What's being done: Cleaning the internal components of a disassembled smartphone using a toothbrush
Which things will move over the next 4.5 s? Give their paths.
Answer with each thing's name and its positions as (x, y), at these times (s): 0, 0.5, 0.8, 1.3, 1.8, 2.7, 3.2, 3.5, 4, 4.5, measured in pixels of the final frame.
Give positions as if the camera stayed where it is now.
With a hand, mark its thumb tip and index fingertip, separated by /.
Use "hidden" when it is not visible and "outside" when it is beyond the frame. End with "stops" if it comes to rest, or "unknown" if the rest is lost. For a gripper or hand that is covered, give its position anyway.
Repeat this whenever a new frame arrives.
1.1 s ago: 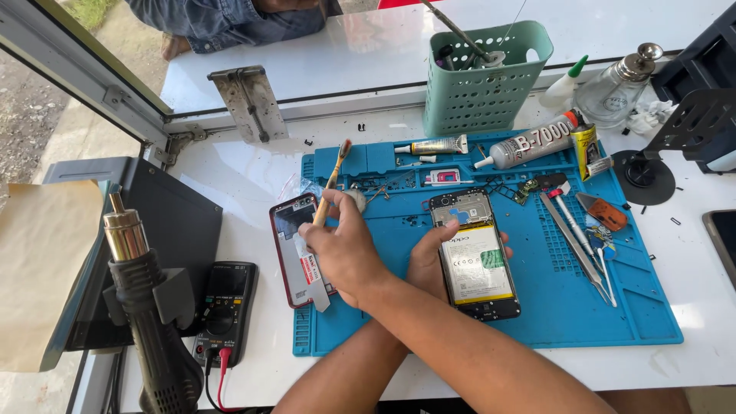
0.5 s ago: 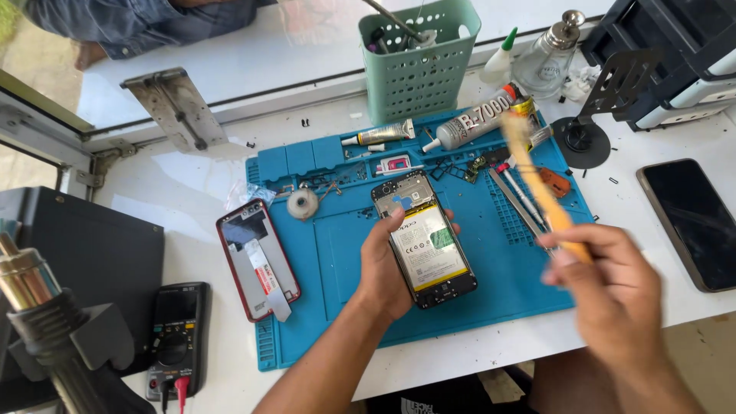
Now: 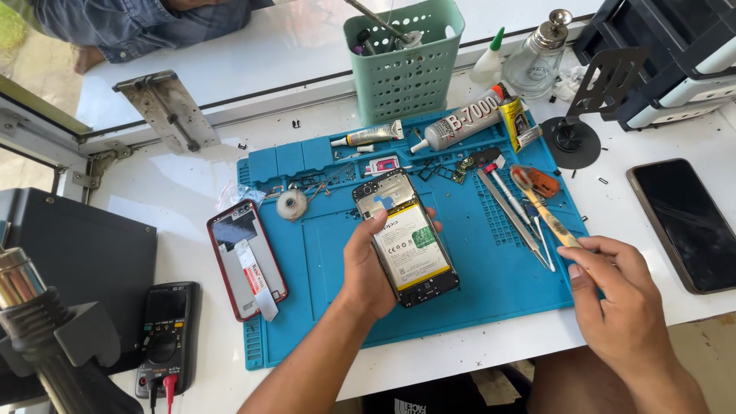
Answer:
opened smartphone with exposed battery: (405, 239) (409, 239) (412, 238) (419, 245) (440, 239) (465, 271) (457, 260) stops
silver precision screwdriver with red cap: (512, 201) (512, 201) (512, 201) (512, 201) (512, 201) (512, 201) (510, 186) (509, 176) (561, 185) (549, 238)
left hand: (382, 212)/(412, 200) (385, 213)/(416, 202) (399, 220)/(417, 199) (415, 231)/(429, 210) (428, 240)/(451, 212) (467, 307)/(460, 236) (462, 297)/(449, 232) (462, 296)/(449, 230) (461, 296)/(446, 226) (454, 296)/(437, 228)
right hand: (579, 270)/(566, 248) (573, 266)/(578, 237) (559, 272)/(564, 250) (475, 301)/(466, 283) (434, 300)/(474, 223) (487, 311)/(471, 227) (499, 178)/(497, 169) (501, 166)/(496, 147) (576, 170)/(575, 143) (565, 229)/(555, 232)

